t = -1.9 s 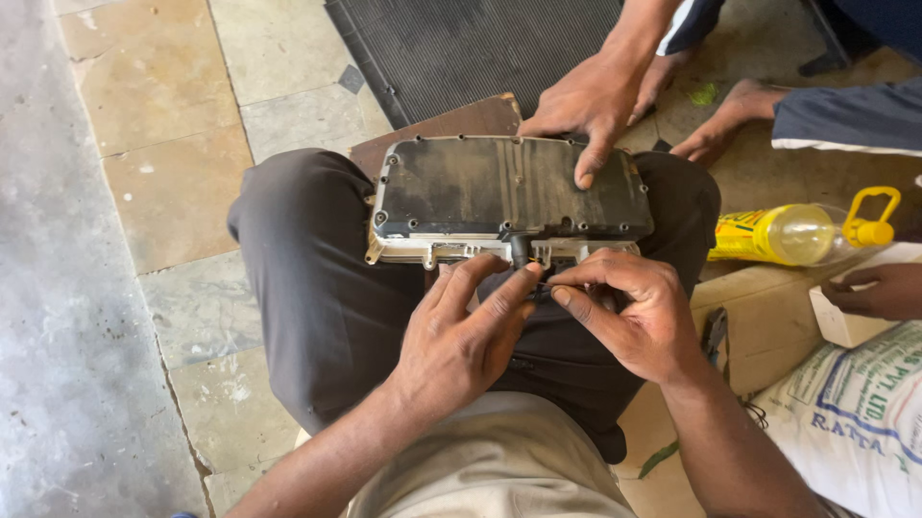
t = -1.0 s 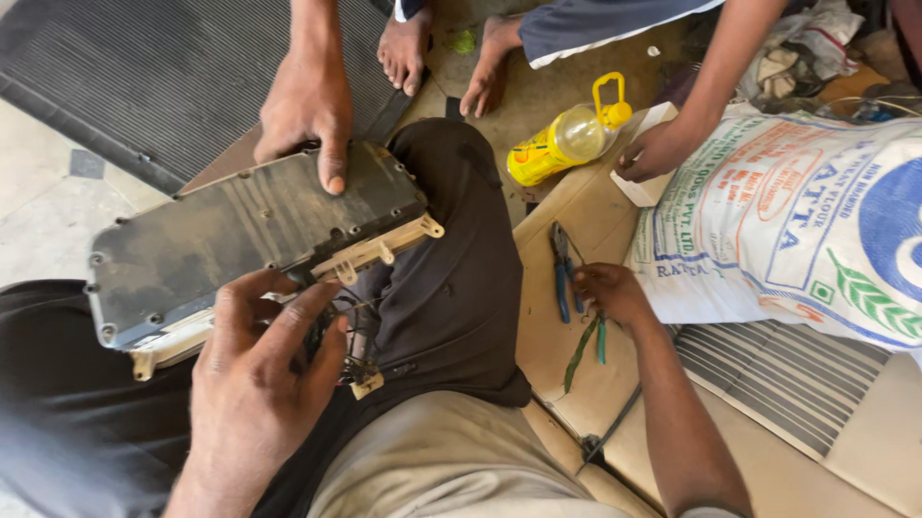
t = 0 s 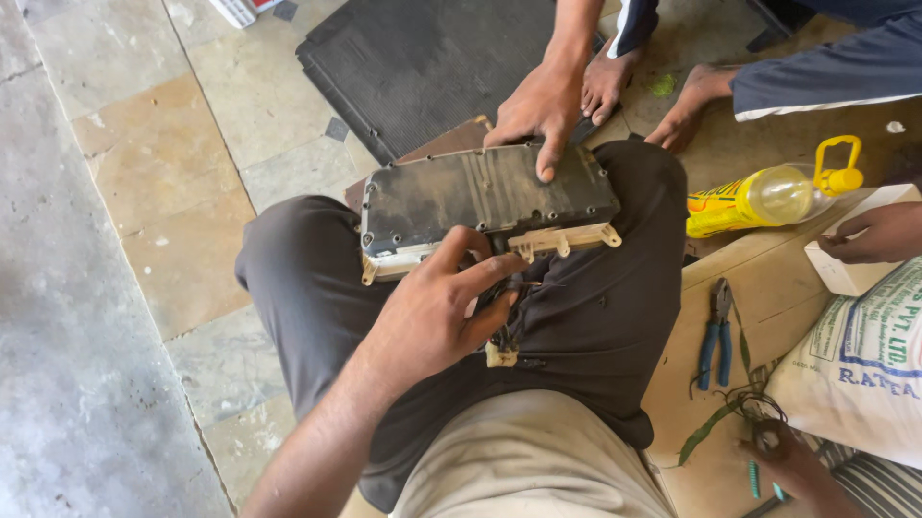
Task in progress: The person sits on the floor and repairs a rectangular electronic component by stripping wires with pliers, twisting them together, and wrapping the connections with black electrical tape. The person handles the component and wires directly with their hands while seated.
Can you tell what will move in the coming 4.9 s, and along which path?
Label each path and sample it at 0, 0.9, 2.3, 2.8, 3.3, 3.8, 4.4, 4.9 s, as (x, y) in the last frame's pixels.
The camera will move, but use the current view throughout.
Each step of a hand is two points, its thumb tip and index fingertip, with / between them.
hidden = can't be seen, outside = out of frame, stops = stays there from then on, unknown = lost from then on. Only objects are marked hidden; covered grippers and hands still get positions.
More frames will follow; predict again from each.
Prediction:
green-handled wire stripper pliers: (761, 458) (562, 321) (539, 310) (545, 312) (545, 313) (540, 313) (551, 322) (546, 323)
left hand: (512, 302)/(524, 262) (506, 290)/(510, 269) (509, 294)/(509, 266) (515, 302)/(508, 267) (521, 295)/(507, 269) (520, 296)/(504, 272) (527, 320)/(506, 305) (531, 312)/(497, 308)
right hand: (718, 430)/(739, 409) (557, 344)/(561, 290) (553, 365)/(532, 299) (559, 365)/(545, 297) (551, 369)/(544, 294) (545, 376)/(540, 294) (556, 368)/(545, 297) (554, 380)/(537, 301)

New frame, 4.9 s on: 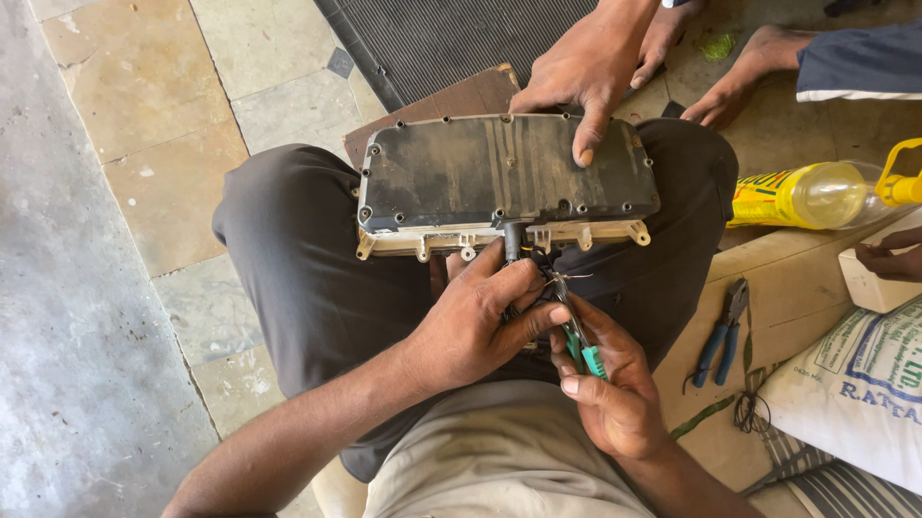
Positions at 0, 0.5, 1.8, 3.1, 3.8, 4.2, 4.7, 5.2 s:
green-handled wire stripper pliers: (576, 332) (684, 316) (830, 422) hidden (736, 385) stops
thin black wire: (751, 410) (751, 410) hidden (618, 389) (520, 398) (540, 366) (537, 353) (525, 349)
left hand: (561, 319)/(523, 309) (566, 331)/(519, 310) (549, 367)/(539, 315) (553, 355)/(569, 357) (494, 384)/(487, 375) (466, 349)/(468, 343) (510, 326)/(500, 315) (510, 325)/(508, 307)
right hand: (573, 387)/(563, 297) (638, 358)/(687, 272) (814, 384)/(810, 381) (757, 304)/(817, 307) (517, 382)/(511, 364) (558, 299)/(565, 260) (535, 307)/(539, 303) (536, 322)/(533, 319)

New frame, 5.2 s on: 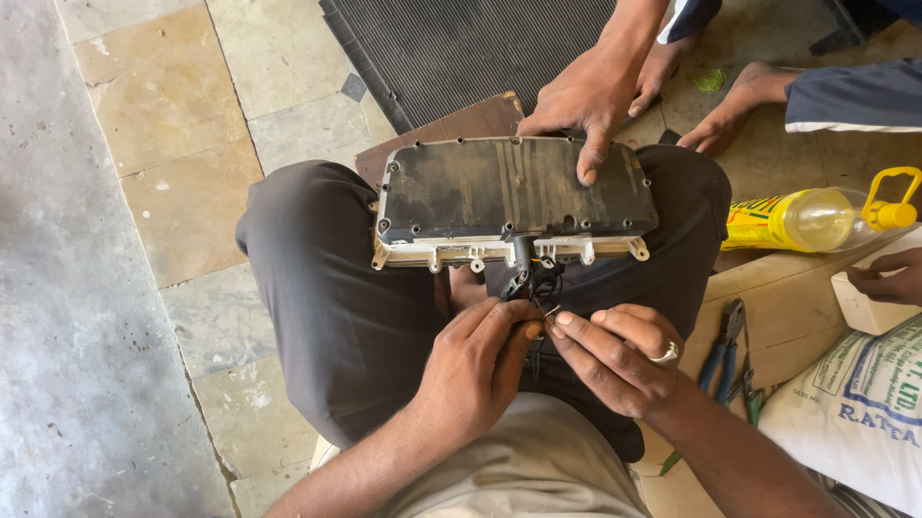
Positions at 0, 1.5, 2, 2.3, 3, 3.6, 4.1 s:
right hand: (556, 331)/(554, 327) (574, 313)/(575, 300) (559, 318)/(551, 309) (551, 319)/(557, 309) (547, 327)/(551, 311) (556, 318)/(549, 322) (554, 329)/(561, 315)

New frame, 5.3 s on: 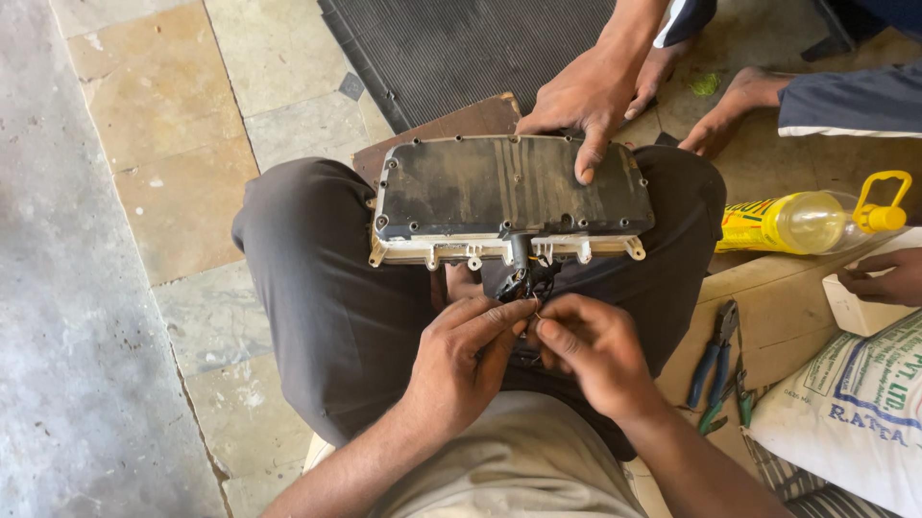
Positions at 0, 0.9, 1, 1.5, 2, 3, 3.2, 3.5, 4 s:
right hand: (549, 316)/(543, 311) (561, 331)/(578, 298) (545, 329)/(567, 307) (563, 307)/(566, 291) (589, 317)/(578, 289) (547, 319)/(540, 313) (552, 326)/(577, 298) (546, 325)/(543, 317) (544, 320)/(552, 312)

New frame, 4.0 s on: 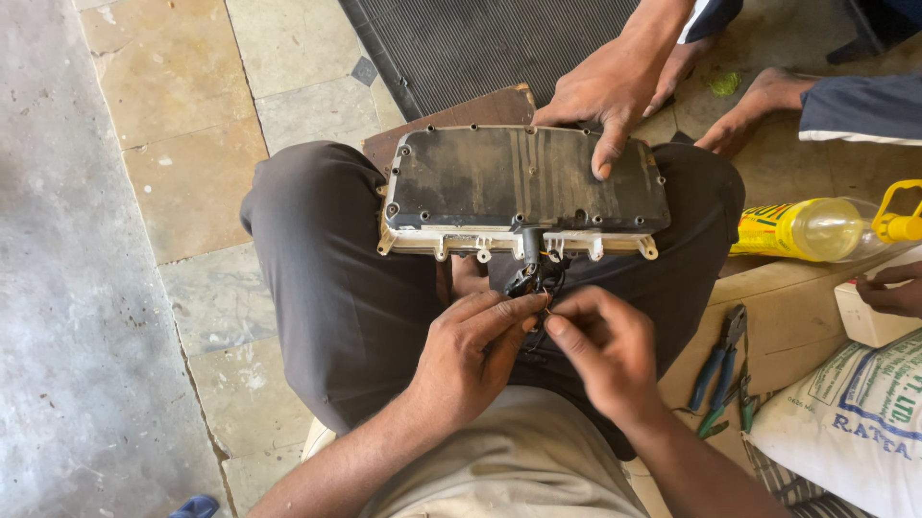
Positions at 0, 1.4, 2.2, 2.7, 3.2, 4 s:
thin black wire: (536, 340) (536, 333) (531, 340) (538, 330) (542, 324) (537, 282)
left hand: (529, 324)/(541, 295) (517, 337)/(542, 291) (518, 331)/(525, 311) (537, 351)/(544, 327) (537, 344)/(546, 327) (540, 344)/(541, 298)
right hand: (554, 320)/(563, 311) (557, 320)/(549, 333) (541, 327)/(542, 312) (561, 320)/(537, 311) (566, 308)/(552, 307) (786, 375)/(806, 372)

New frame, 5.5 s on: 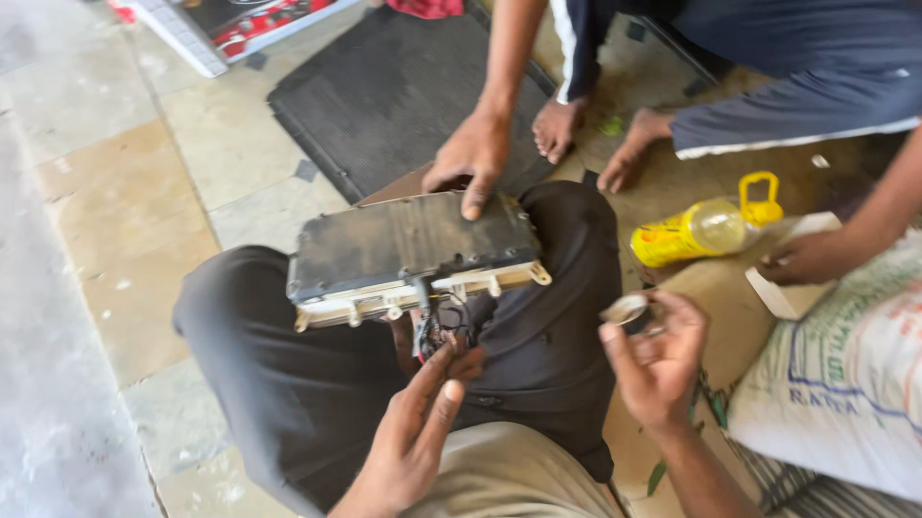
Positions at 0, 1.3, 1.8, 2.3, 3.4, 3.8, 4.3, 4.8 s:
roll of black electrical tape: (630, 312) (452, 381) (472, 379) (451, 372) (454, 368) (457, 368) (458, 369) (459, 378)
thin black wire: (451, 322) (381, 342) stops
left hand: (455, 388)/(455, 341) (460, 425)/(441, 351) (450, 404)/(442, 375) (458, 406)/(432, 366) (427, 378)/(431, 356) (431, 379)/(432, 362) (435, 386)/(431, 368) (436, 394)/(424, 375)
right hand: (612, 332)/(653, 297) (466, 413)/(467, 391) (471, 408)/(473, 371) (462, 405)/(461, 377) (449, 395)/(453, 361) (451, 397)/(455, 365) (456, 399)/(458, 364) (463, 407)/(467, 386)

